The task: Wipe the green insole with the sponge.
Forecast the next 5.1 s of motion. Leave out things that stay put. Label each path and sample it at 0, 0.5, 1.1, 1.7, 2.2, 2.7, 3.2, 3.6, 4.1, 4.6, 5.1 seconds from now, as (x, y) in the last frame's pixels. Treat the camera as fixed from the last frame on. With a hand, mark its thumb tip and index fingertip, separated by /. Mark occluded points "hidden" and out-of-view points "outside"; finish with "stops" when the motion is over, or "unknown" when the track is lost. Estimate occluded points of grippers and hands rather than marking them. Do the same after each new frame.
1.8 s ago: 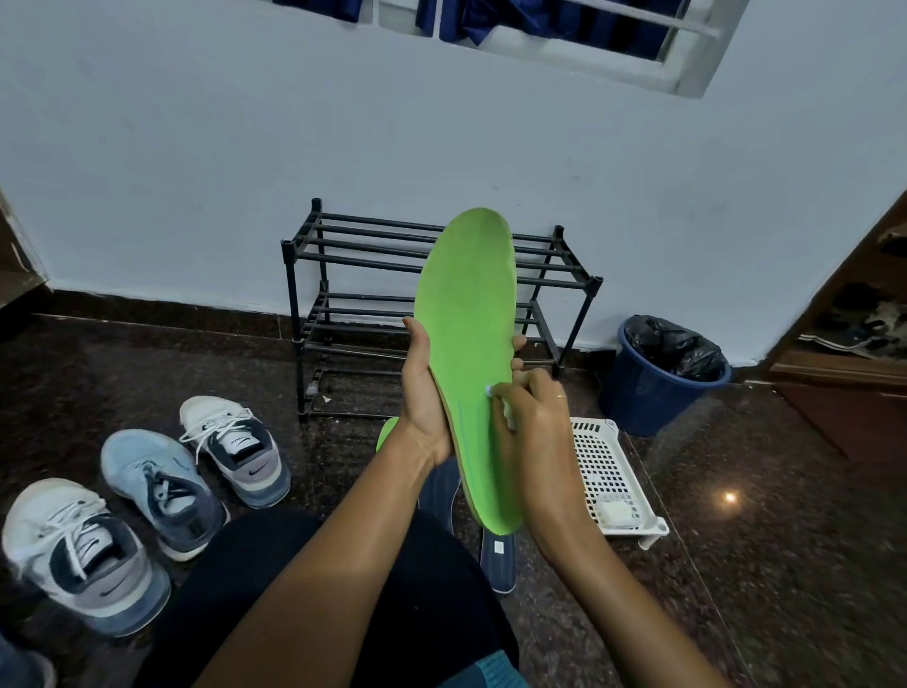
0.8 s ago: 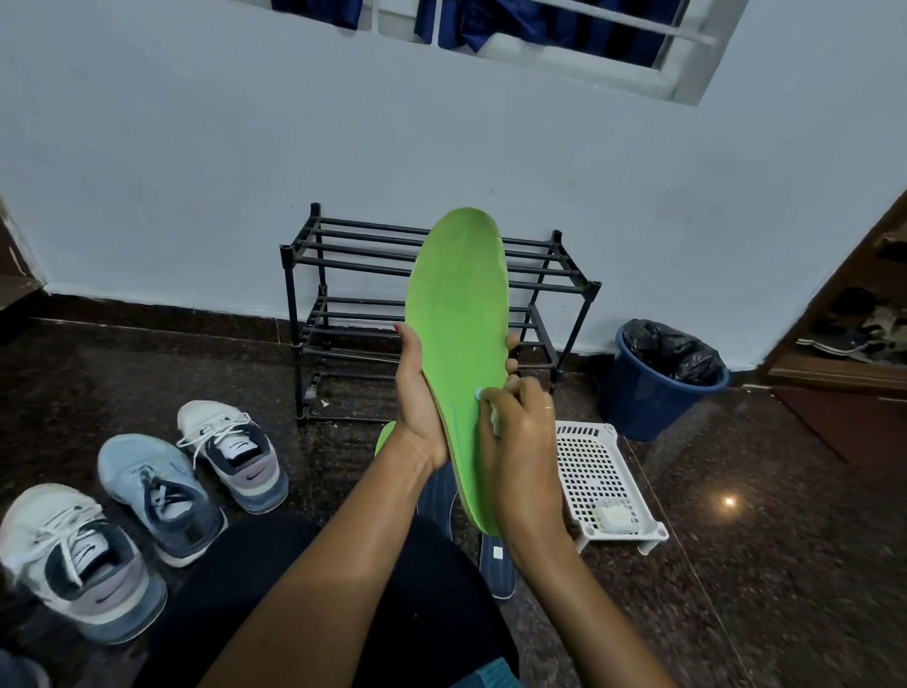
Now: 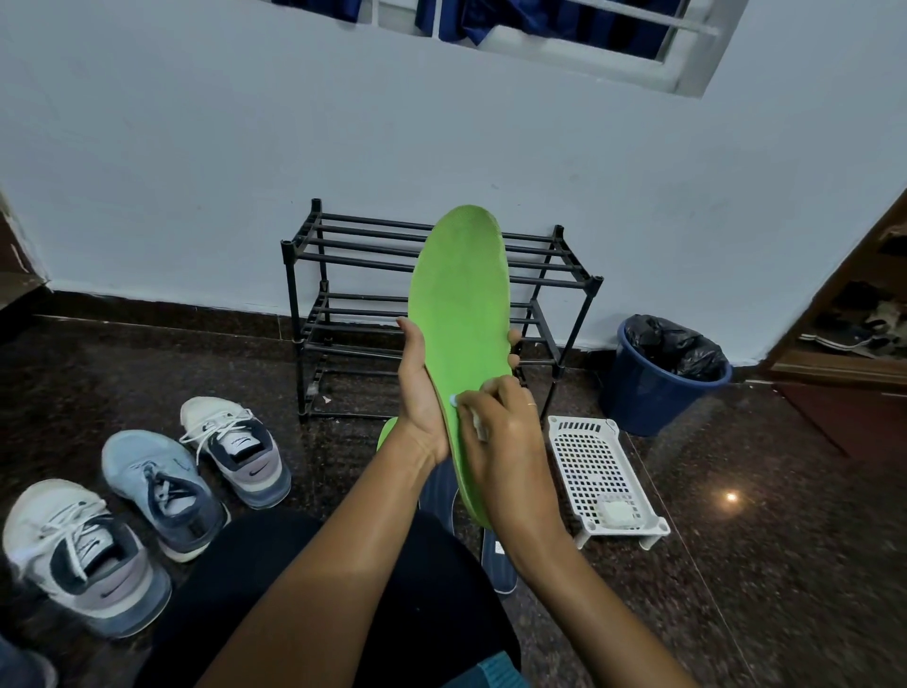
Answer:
small white and blue sponge: (456, 401) (457, 410) (464, 399) (465, 392) (464, 398) (462, 405) (459, 411) (451, 418) (454, 416) (465, 411) (474, 413)
right hand: (467, 412)/(460, 401) (467, 418)/(461, 409) (475, 412)/(470, 405) (476, 402)/(471, 401) (479, 414)/(472, 404) (472, 414)/(468, 411) (469, 418)/(467, 417) (462, 422)/(455, 420) (462, 417)/(457, 416) (476, 426)/(473, 416) (484, 442)/(478, 425)

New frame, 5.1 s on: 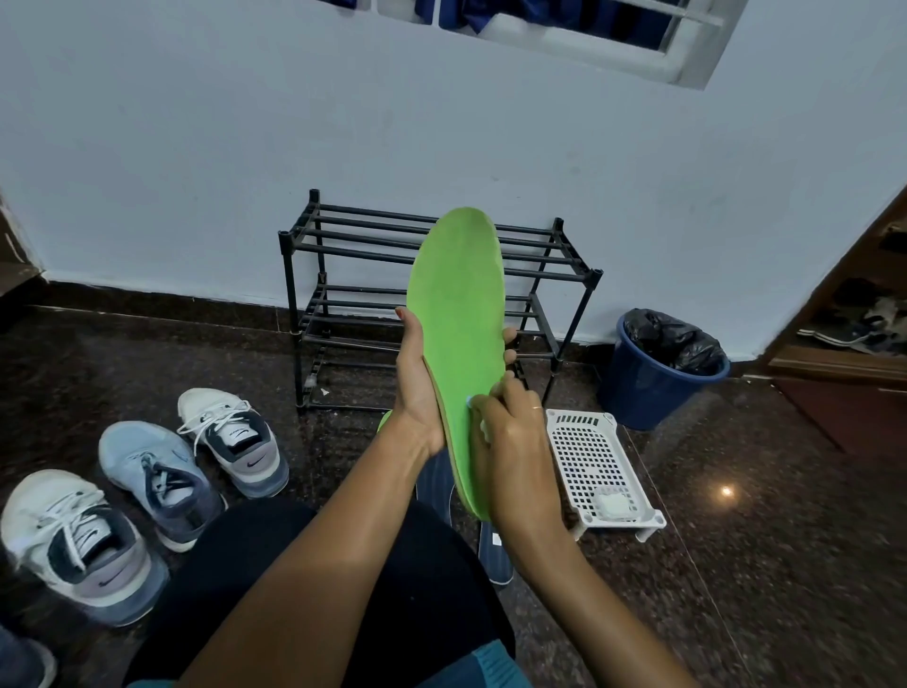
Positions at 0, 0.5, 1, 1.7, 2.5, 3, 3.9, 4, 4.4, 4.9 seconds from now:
green insole: (463, 349) (467, 350) (469, 348) (465, 349) (461, 348) (477, 339) (474, 331) (473, 332) (473, 330) (466, 325)
small white and blue sponge: (472, 404) (487, 396) (492, 390) (470, 397) (455, 407) (480, 378) (472, 381) (461, 388) stops
left hand: (403, 306)/(505, 325) (410, 307)/(510, 328) (410, 306)/(510, 325) (406, 304)/(507, 328) (404, 300)/(507, 320) (479, 312)/(522, 334) (449, 306)/(514, 327) (444, 305)/(511, 326) (438, 303)/(514, 330) (417, 304)/(507, 327)
right hand: (482, 434)/(476, 416) (496, 427)/(489, 405) (504, 419)/(497, 395) (477, 416)/(471, 402) (463, 412)/(455, 402) (478, 379)/(475, 368) (474, 391)/(462, 379) (463, 396)/(452, 383) (455, 389)/(448, 375) (455, 393)/(446, 381)

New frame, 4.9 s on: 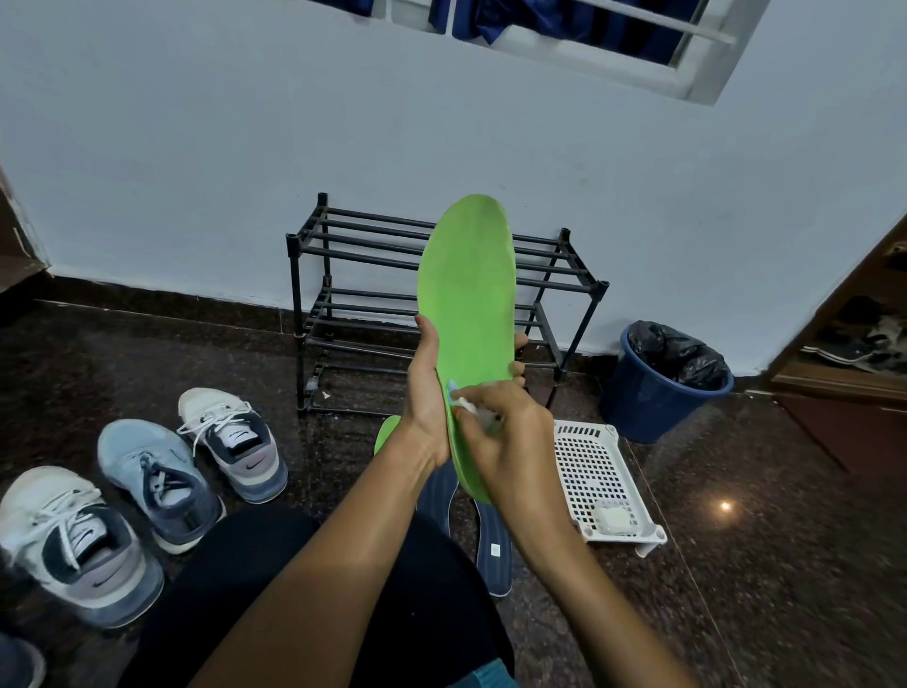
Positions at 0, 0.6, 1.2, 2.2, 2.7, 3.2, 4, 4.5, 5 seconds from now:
small white and blue sponge: (462, 400) (476, 391) (493, 386) (480, 398) (459, 405) (506, 383) (490, 398) (471, 408) (465, 412)
right hand: (461, 403)/(452, 390) (478, 392)/(469, 388) (489, 383)/(481, 383) (479, 398)/(473, 393) (464, 415)/(447, 395) (505, 386)/(498, 372) (488, 394)/(482, 388) (478, 412)/(463, 394) (464, 415)/(453, 400)

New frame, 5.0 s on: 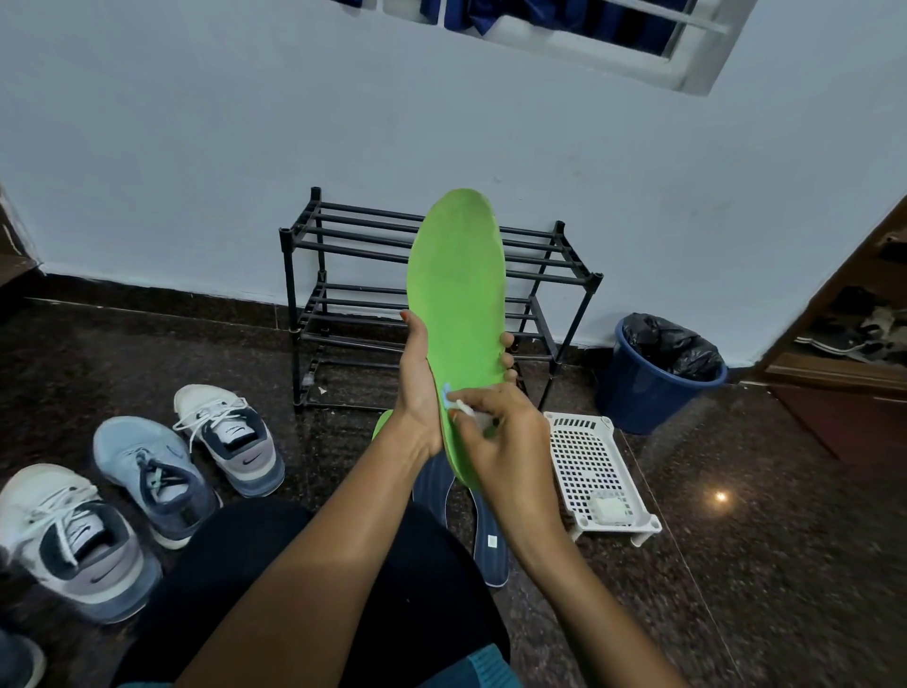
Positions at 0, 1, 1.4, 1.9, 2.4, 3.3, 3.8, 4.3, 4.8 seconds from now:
small white and blue sponge: (458, 403) (464, 407) (463, 414) (465, 420) (468, 420) (467, 419) (468, 425) (473, 431) (474, 421)
right hand: (457, 406)/(446, 392) (466, 408)/(453, 394) (461, 413)/(444, 404) (461, 419)/(444, 407) (461, 419)/(445, 409) (456, 417)/(446, 407) (455, 423)/(444, 415) (463, 429)/(456, 416) (467, 417)/(458, 404)

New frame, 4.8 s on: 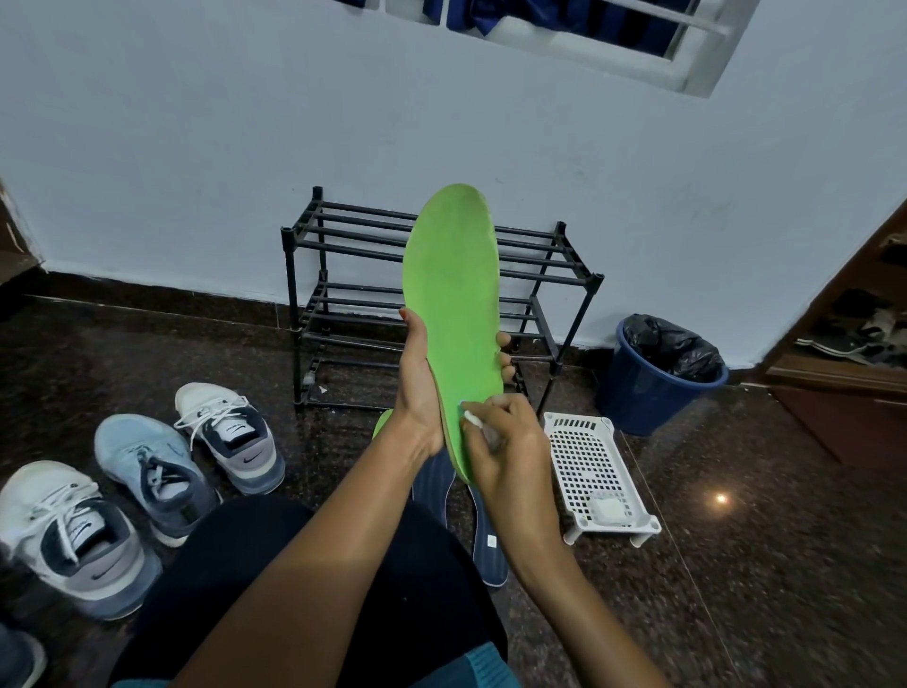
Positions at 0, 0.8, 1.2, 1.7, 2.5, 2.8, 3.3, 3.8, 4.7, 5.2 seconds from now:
green insole: (461, 322) (464, 326) (460, 328) (461, 326) (460, 329) (463, 330) (458, 328) (460, 337) (465, 310) (467, 304)
small white and blue sponge: (475, 420) (471, 430) (468, 408) (472, 399) (470, 419) (471, 436) (469, 437) (476, 409) (486, 394) (474, 408)
left hand: (410, 304)/(508, 329) (413, 302)/(513, 326) (408, 303)/(505, 324) (412, 304)/(506, 326) (410, 303)/(506, 328) (415, 303)/(510, 325) (410, 304)/(506, 322) (424, 301)/(508, 327) (439, 303)/(523, 344) (429, 301)/(522, 337)
right hand: (468, 416)/(459, 404) (458, 427)/(444, 422) (458, 407)/(445, 402) (470, 397)/(457, 391) (462, 417)/(450, 408) (460, 432)/(448, 427) (456, 434)/(445, 430) (467, 409)/(460, 398) (481, 397)/(475, 371) (465, 409)/(460, 400)

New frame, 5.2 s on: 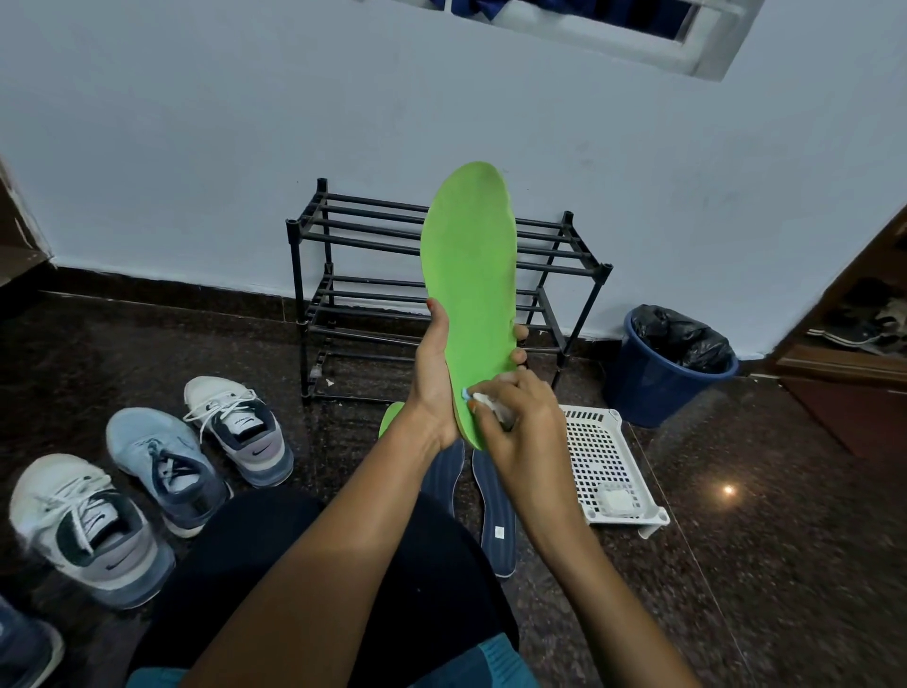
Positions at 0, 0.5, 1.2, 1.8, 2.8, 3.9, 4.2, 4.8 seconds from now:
right hand: (473, 401)/(468, 392) (476, 406)/(467, 398) (475, 400)/(462, 395) (475, 406)/(460, 398) (488, 399)/(480, 392) (471, 409)/(459, 399) (474, 395)/(463, 382) (490, 390)/(483, 380)

